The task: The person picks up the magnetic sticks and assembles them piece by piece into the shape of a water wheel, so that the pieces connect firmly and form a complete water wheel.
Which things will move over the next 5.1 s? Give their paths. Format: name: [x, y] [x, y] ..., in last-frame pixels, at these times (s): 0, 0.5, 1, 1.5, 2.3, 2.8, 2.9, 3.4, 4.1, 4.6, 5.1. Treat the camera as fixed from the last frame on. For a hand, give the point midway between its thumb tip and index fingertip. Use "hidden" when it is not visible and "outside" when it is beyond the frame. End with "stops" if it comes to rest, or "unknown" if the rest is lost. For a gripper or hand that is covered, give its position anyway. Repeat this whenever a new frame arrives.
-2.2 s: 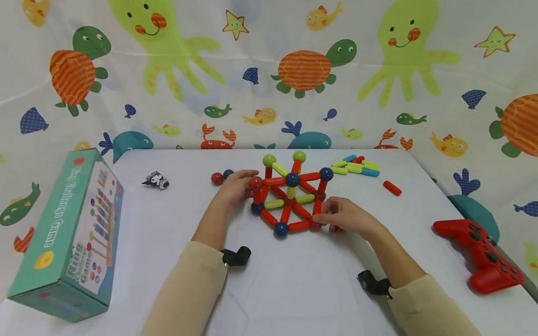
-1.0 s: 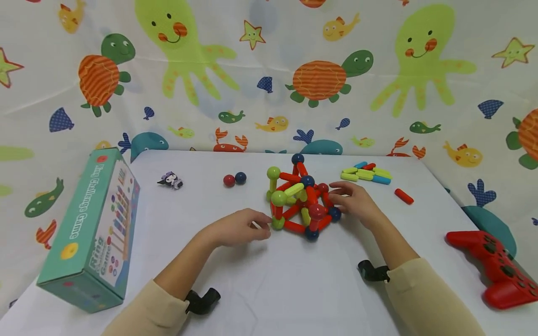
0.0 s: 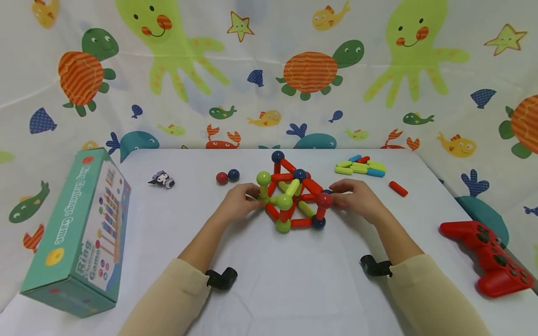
magnetic stick and ball wheel structure: [293, 193] [298, 202] [301, 207] [302, 207] [301, 207] [300, 207] [301, 208] [302, 208] [296, 197] stops
red magnetic stick: [398, 189] [394, 186] [377, 185] [362, 182] [329, 208] [325, 209] [328, 208] [329, 208] [326, 189] [323, 186] [322, 186]
left hand: [258, 198] [262, 219] [266, 228] [266, 228] [265, 228] [265, 228] [265, 228] [257, 216] [254, 196] stops
right hand: [328, 192] [388, 185] [375, 187] [358, 178] [322, 214] [321, 214] [326, 209] [341, 206] [322, 198] [337, 172] [335, 171]

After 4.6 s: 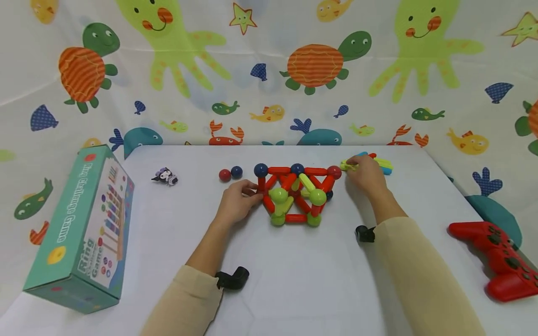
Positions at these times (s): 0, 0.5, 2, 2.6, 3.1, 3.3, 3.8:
lime green magnetic stick: [347, 167] [344, 167] [296, 195] stops
left hand: [255, 193] [255, 192] [255, 192] [273, 193] stops
right hand: [342, 170] [340, 169] [291, 200] [295, 201] [346, 161] [347, 167] [339, 167]

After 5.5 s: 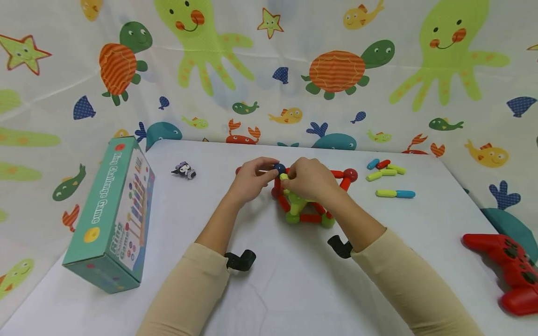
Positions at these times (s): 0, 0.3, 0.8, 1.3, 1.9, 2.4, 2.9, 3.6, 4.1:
left hand: [273, 167] [273, 167] [265, 169] [266, 187] [270, 191] [272, 190] [272, 191] [271, 187] [271, 186]
right hand: [281, 184] [294, 169] [351, 162] [348, 185] [343, 189] stops

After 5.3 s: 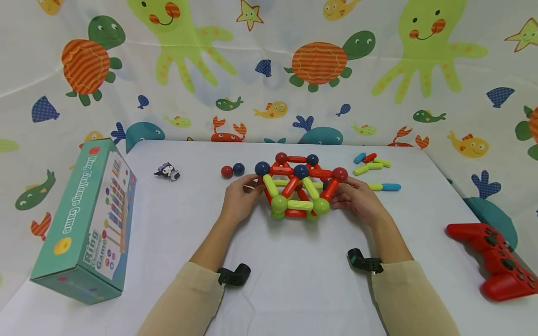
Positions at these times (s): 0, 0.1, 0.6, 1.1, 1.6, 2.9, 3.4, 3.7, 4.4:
red magnetic stick: [331, 189] [331, 189] [332, 191] [332, 193] [332, 195] [331, 204] [330, 206] [330, 209] [329, 216]
lime green magnetic stick: [300, 204] [300, 205] [300, 207] [300, 209] [300, 211] [298, 219] [297, 221] [298, 223] [296, 227]
lime green magnetic stick: [271, 186] [270, 186] [270, 188] [269, 189] [270, 191] [269, 201] [268, 203] [269, 207] [268, 212]
left hand: [257, 181] [257, 181] [257, 179] [257, 179] [257, 178] [252, 170] stops

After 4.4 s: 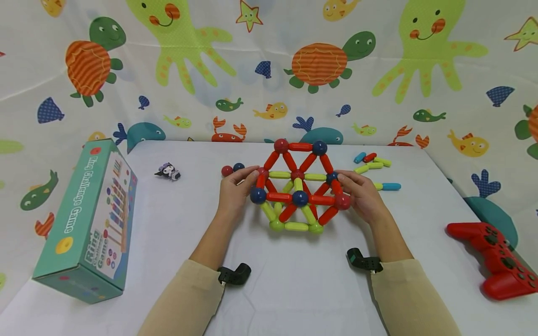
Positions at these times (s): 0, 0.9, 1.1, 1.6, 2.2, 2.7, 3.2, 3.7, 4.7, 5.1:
left hand: [253, 169] [253, 169] [253, 169] [254, 169] [255, 168] [256, 168] [256, 168] [254, 174] [264, 195] [263, 192]
right hand: [331, 173] [331, 174] [331, 174] [331, 173] [331, 172] [330, 174] [330, 174] [330, 175] [333, 176] [327, 188]

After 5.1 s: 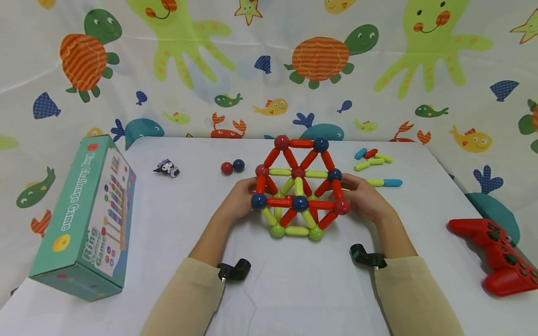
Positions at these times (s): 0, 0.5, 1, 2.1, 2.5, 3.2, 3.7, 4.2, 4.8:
left hand: [263, 189] [254, 169] [257, 167] stops
right hand: [327, 185] [331, 183] [328, 171] stops

